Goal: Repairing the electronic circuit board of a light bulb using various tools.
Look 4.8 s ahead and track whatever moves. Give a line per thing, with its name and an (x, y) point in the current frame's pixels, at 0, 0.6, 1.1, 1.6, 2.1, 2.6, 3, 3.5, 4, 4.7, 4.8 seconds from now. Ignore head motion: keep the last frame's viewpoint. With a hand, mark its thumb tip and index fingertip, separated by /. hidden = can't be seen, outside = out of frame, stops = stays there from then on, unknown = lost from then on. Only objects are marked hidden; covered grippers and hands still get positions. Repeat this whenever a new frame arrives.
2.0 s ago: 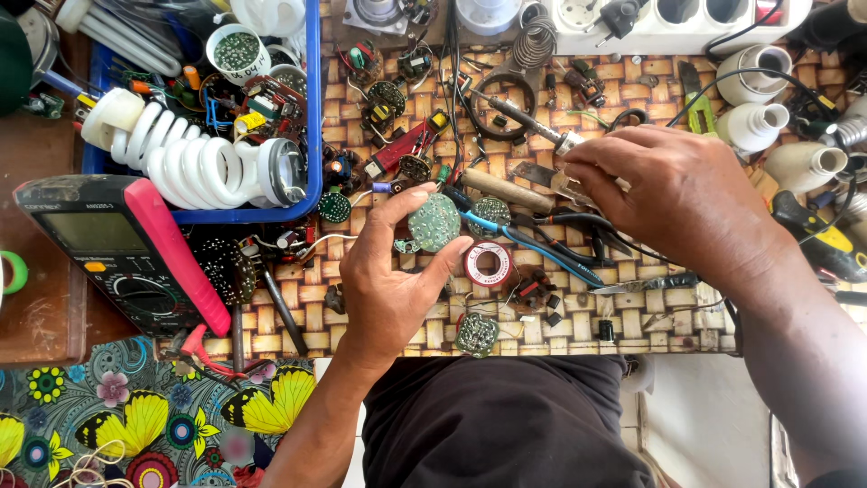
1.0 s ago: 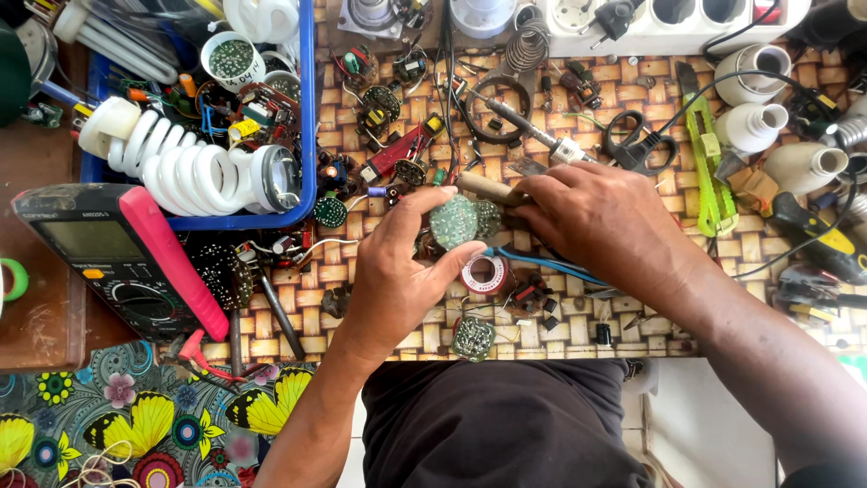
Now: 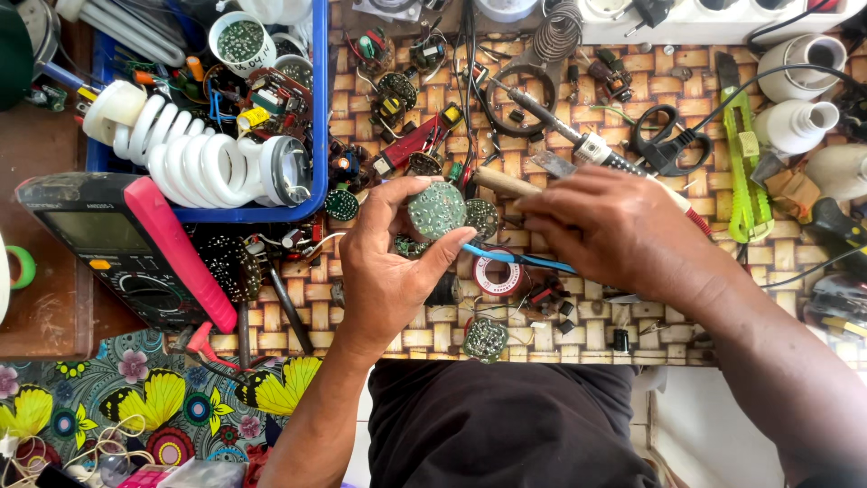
round green circuit board with wires: (436, 211) (467, 224) (494, 238) (550, 270) (550, 275) (545, 281) (506, 254) (491, 234) stops
blue and black toothbrush: (528, 260) (540, 260) (537, 219) (548, 217) (531, 237) stops
clear utility knife with yellow slider: (555, 165) (555, 165) (555, 165) (555, 165) (555, 165) (555, 165) (634, 205) (617, 202) (619, 209) (656, 193) (667, 193)
left hand: (471, 232)/(427, 187) (498, 251)/(454, 194) (529, 268)/(487, 213) (577, 300)/(551, 243) (577, 300)/(552, 248) (569, 307)/(550, 256) (537, 279)/(507, 227) (521, 259)/(485, 208) stops
right hand: (522, 220)/(519, 206) (536, 250)/(534, 231) (549, 246)/(549, 220) (561, 227)/(555, 205) (571, 232)/(576, 217) (574, 230)/(574, 215) (594, 203)/(601, 197) (594, 211)/(604, 185) (592, 218)/(605, 187) (621, 201)/(635, 169) (627, 202)/(652, 167)

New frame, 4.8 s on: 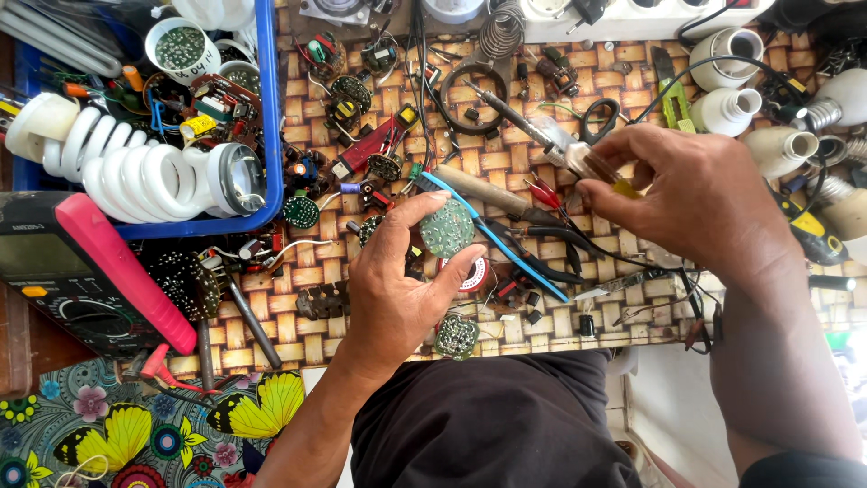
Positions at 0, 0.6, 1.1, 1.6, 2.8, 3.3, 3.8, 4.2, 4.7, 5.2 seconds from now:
round green circuit board with wires: (447, 228) (388, 215) (376, 229) (347, 213) (347, 226) (361, 241) (367, 239) (369, 246) (334, 233) (347, 222)
blue and black toothbrush: (494, 236) (494, 236) (494, 236) (494, 236) (443, 230) (458, 242) (491, 240) stops
clear utility knife with yellow slider: (612, 179) (633, 198) (591, 208) stops
small squarish green circuit board: (457, 336) (457, 336) (457, 336) (457, 336) (457, 336) (457, 336) (448, 339) (465, 265) (464, 207) (477, 218)
left hand: (479, 249)/(439, 201) (423, 225)/(376, 188) (405, 237)/(362, 206) (353, 237)/(339, 192) (326, 236)/(359, 191) (363, 269)/(360, 214) (363, 259)/(359, 208) (374, 267)/(361, 217) (320, 259)/(335, 203) (338, 243)/(348, 191)
right hand: (579, 192)/(599, 157) (606, 212)/(616, 185) (474, 203)/(479, 184) (464, 202)/(468, 186) (445, 241)/(449, 224) (450, 257)/(451, 239) (452, 363)/(435, 325) (458, 299)/(452, 260) (461, 243)/(457, 188) (473, 250)/(457, 207)

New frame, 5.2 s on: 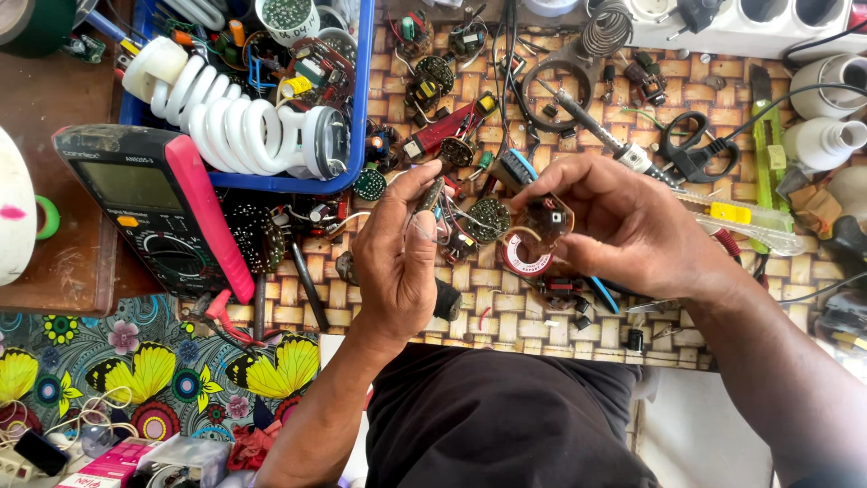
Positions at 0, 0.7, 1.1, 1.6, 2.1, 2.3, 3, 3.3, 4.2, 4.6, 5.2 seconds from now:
round green circuit board with wires: (429, 199) (402, 202) (385, 205) (368, 212) (405, 201) (409, 200) (425, 199) (423, 197) (421, 192) (431, 192) (438, 207)
blue and black toothbrush: (528, 176) (528, 176) (528, 176) (528, 176) (528, 176) (528, 176) (528, 176) (566, 240) (570, 249) (571, 248) (580, 266)
small squarish green circuit board: (549, 216) (518, 185) (509, 188) hidden hidden hidden hidden hidden hidden hidden hidden
red and white solder spool: (526, 251) (526, 251) (526, 251) (527, 250) (527, 247) (534, 239) (486, 284) stops
wooden-handled tool: (514, 188) (514, 188) (514, 188) (514, 188) (514, 188) (514, 188) (514, 188) (514, 205) (516, 206) (514, 205) hidden
left hand: (422, 218)/(432, 170) (390, 227)/(401, 171) (371, 231)/(385, 175) (363, 247)/(364, 182) (402, 226)/(402, 167) (406, 224)/(405, 167) (429, 217)/(428, 168) (429, 215)/(425, 166) (423, 212)/(419, 164) (429, 209)/(431, 163) (414, 206)/(453, 173)
right hand: (548, 246)/(537, 200) (527, 186)/(549, 173) (516, 203)/(533, 182) (510, 258)/(513, 229) (528, 282)/(512, 215) (539, 259)/(512, 216) (542, 232)/(554, 194) (549, 246)/(574, 215) (547, 258)/(549, 236) (531, 244)/(545, 187) (475, 177)/(482, 177)

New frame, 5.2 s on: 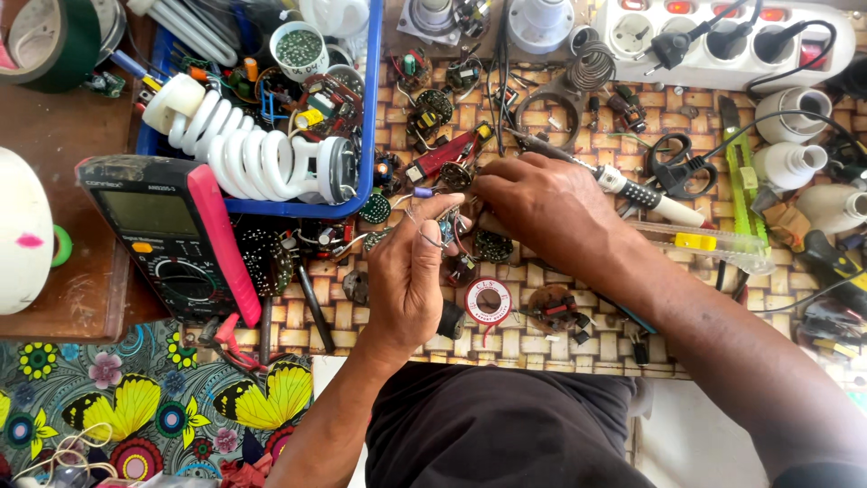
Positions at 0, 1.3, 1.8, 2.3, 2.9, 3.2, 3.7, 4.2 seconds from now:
round green circuit board with wires: (446, 229) (458, 224) (463, 220) (488, 220) (525, 206) (528, 215) (522, 217) (515, 211)
soldering iron: (610, 179) (605, 189) (623, 176) (629, 166) stops
left hand: (425, 228)/(458, 197) (450, 230)/(464, 193) (453, 227)/(466, 193) (477, 215)/(497, 189) (543, 226)/(522, 170) (546, 235)/(536, 180) (537, 238)/(525, 184) (536, 232)/(525, 179)
right hand: (476, 201)/(482, 200) (646, 197)/(620, 181) (627, 202)/(646, 189) (630, 181)/(656, 165) (578, 222)/(555, 168) (574, 227)/(553, 185) (564, 230)/(549, 196) (560, 226)/(559, 210)

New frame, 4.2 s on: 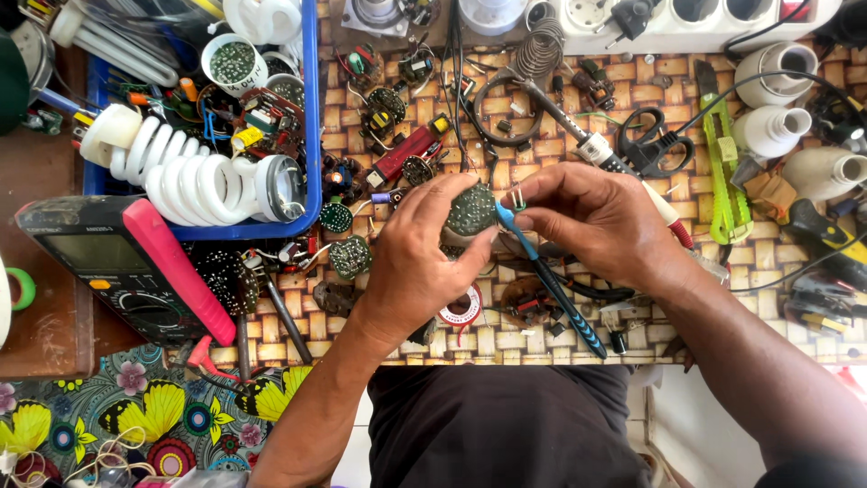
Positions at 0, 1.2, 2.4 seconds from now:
round green circuit board with wires: (470, 211) (445, 203) (496, 166)
small green two-legged component: (519, 205) (498, 208) (534, 173)
left hand: (495, 230)/(475, 178) (423, 205)/(460, 169) (509, 189)/(521, 123)
right hand: (520, 221)/(518, 205) (502, 218)/(498, 198) (534, 180)/(539, 159)

